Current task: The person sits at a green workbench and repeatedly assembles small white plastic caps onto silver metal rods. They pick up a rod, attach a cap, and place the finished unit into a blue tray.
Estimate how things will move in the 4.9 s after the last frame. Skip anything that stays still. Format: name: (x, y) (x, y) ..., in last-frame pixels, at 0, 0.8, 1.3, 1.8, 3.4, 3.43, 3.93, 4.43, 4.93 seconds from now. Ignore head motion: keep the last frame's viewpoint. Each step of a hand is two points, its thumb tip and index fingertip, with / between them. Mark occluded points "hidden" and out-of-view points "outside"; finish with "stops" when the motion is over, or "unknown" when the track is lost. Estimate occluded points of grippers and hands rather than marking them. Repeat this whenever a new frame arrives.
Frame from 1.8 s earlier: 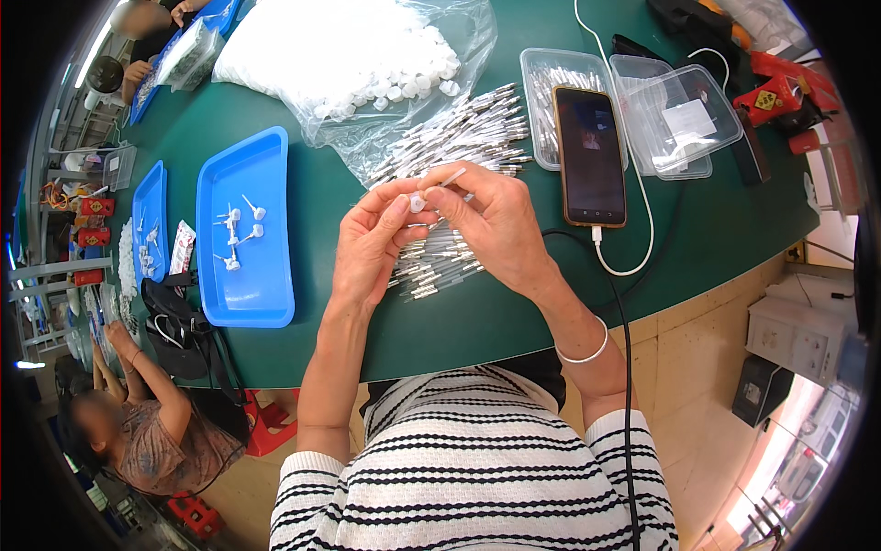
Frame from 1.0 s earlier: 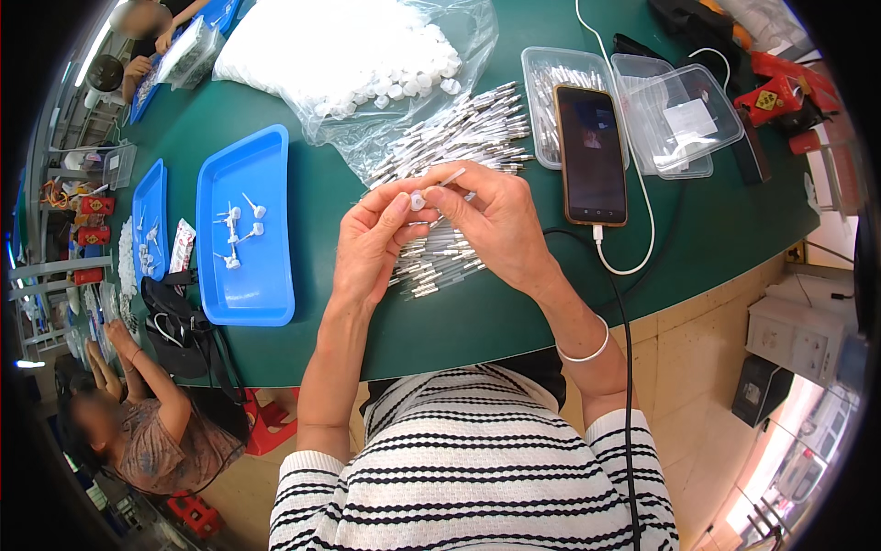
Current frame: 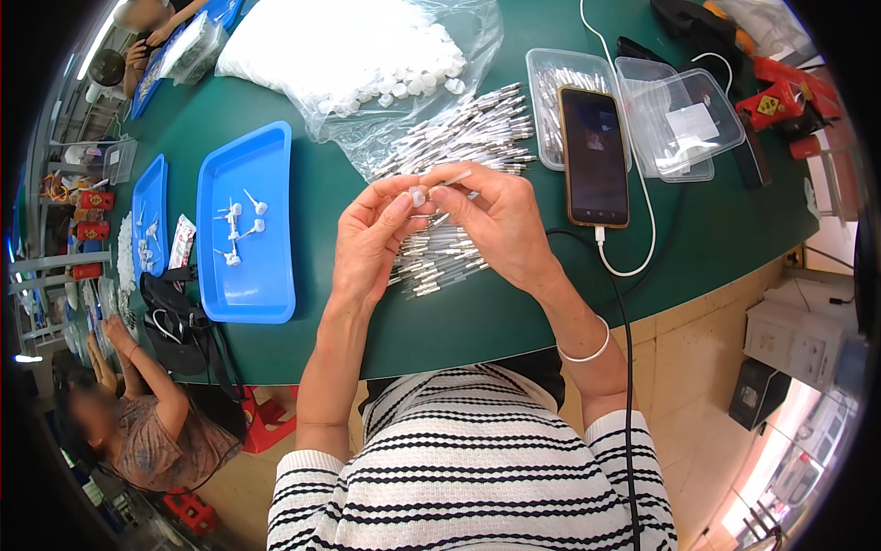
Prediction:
left hand: (406, 195)/(417, 182) (398, 198)/(405, 183) (394, 189)/(414, 192) (406, 200)/(410, 200) (405, 193)/(410, 193) (406, 193)/(410, 193) (406, 195)/(408, 194) (389, 189)/(394, 188) (410, 194)/(411, 185)
right hand: (437, 193)/(430, 184) (437, 195)/(427, 183) (441, 190)/(427, 175) (437, 196)/(423, 184) (436, 198)/(422, 181) (437, 197)/(423, 181) (447, 181)/(430, 173) stops

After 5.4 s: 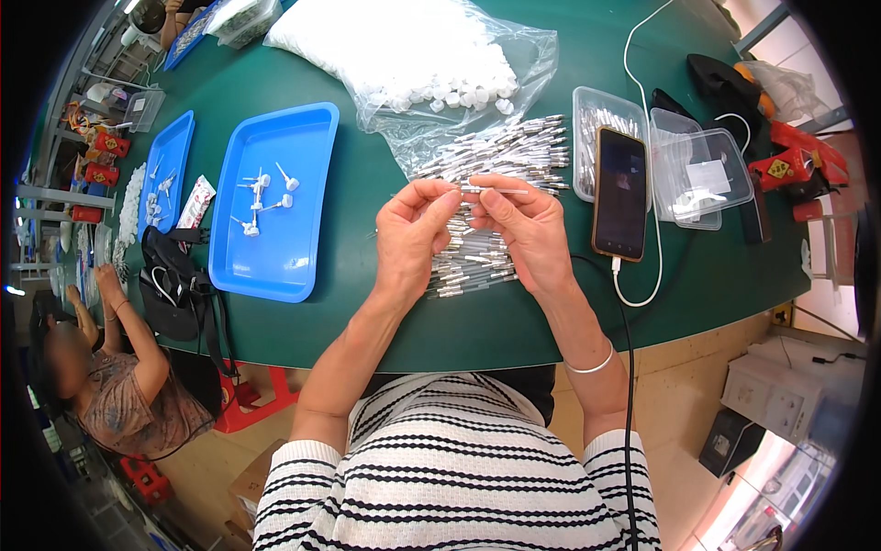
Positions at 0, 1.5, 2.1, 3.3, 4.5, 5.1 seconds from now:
thin silver metal rod: (494, 190) (491, 193) (499, 188) (521, 187) (510, 191) (506, 189)
left hand: (452, 197)/(453, 192) (447, 198)/(447, 199) (450, 193)/(453, 193) (439, 204)/(447, 170) (448, 190)/(464, 185) (447, 192)/(453, 197)
right hand: (488, 195)/(475, 178) (484, 199)/(474, 186) (496, 192)/(487, 180) (506, 188)/(495, 181) (500, 194)/(488, 185) (497, 194)/(487, 185)

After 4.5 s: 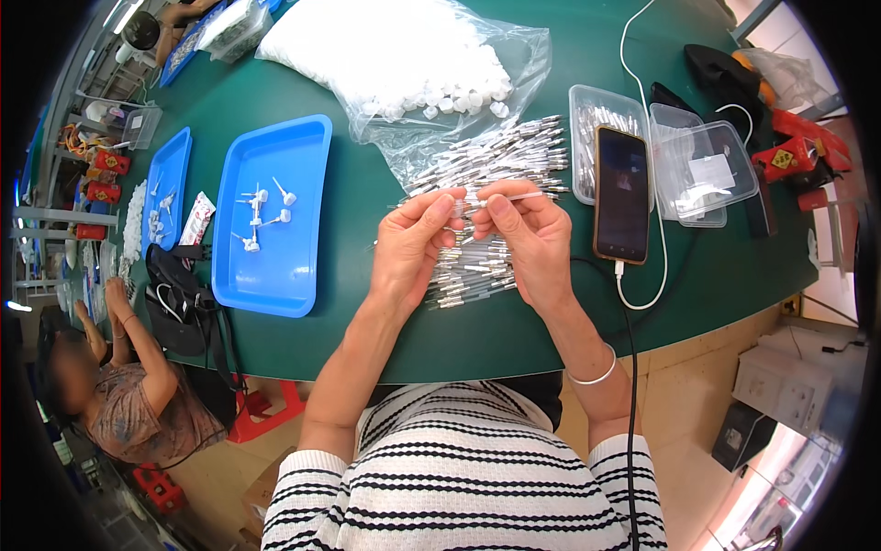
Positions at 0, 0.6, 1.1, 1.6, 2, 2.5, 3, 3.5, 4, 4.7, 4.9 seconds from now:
right hand: (496, 202)/(483, 194) (493, 203)/(483, 193) (505, 197)/(498, 191) (492, 206)/(491, 198) (485, 211)/(487, 202) stops

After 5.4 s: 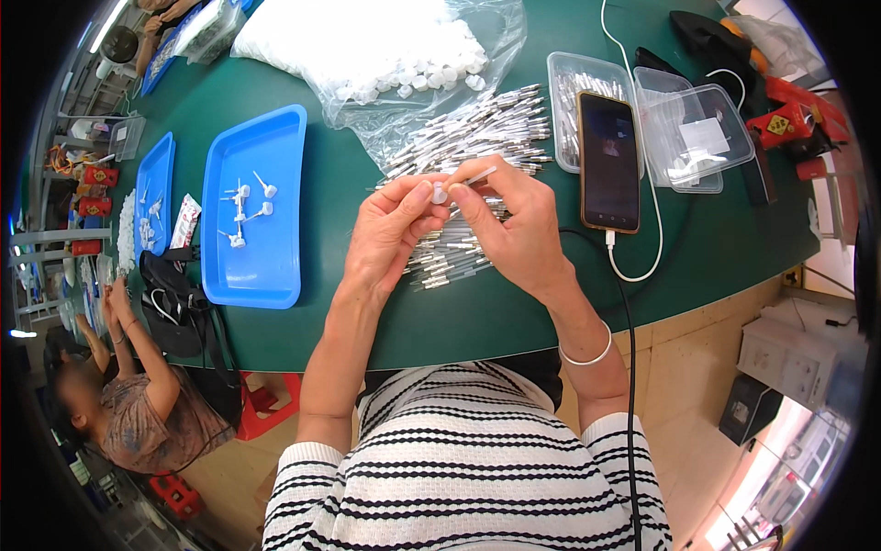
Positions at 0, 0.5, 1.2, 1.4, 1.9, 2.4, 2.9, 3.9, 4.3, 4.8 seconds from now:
thin silver metal rod: (472, 179) (471, 178) (466, 182) (467, 181) (475, 192) (454, 189) (451, 195) hidden hidden hidden
right hand: (456, 189)/(457, 182) (453, 190)/(455, 180) (450, 194)/(447, 180) (452, 191)/(449, 175) (462, 193)/(459, 183) (461, 193)/(467, 190) (458, 201)/(463, 201) (455, 200)/(445, 202) (456, 198)/(439, 199) (449, 207)/(435, 205)

